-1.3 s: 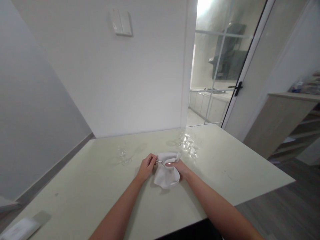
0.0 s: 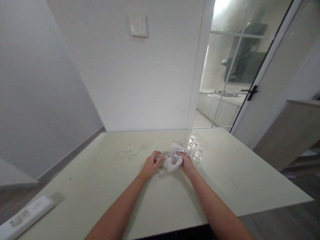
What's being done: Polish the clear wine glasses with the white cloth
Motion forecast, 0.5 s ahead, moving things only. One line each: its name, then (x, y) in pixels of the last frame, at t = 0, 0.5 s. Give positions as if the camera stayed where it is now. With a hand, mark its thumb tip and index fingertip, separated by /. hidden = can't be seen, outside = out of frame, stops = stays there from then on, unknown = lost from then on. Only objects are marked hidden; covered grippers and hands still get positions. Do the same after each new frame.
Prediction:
right hand: (177, 153)/(177, 149) (187, 149)/(182, 148)

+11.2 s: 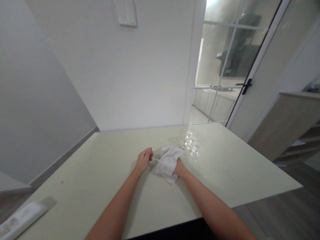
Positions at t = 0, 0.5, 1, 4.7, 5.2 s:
left hand: (151, 149)/(153, 156) (155, 151)/(155, 157) (159, 159)/(159, 152) (155, 152)/(155, 156) (155, 152)/(155, 156)

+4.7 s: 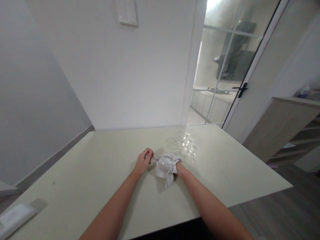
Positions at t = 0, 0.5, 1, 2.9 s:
left hand: (152, 152)/(153, 157) (152, 152)/(153, 157) (152, 153)/(152, 151) (157, 157)/(158, 149)

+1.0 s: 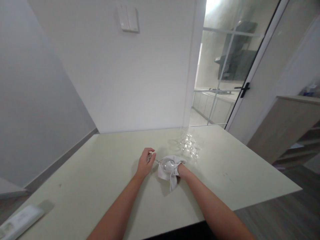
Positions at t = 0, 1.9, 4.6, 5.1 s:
clear wine glass: (164, 164) (162, 161) (157, 155) (159, 155)
left hand: (155, 154)/(154, 153) (159, 159)/(160, 150) (149, 148)/(152, 147) (158, 155)/(158, 148)

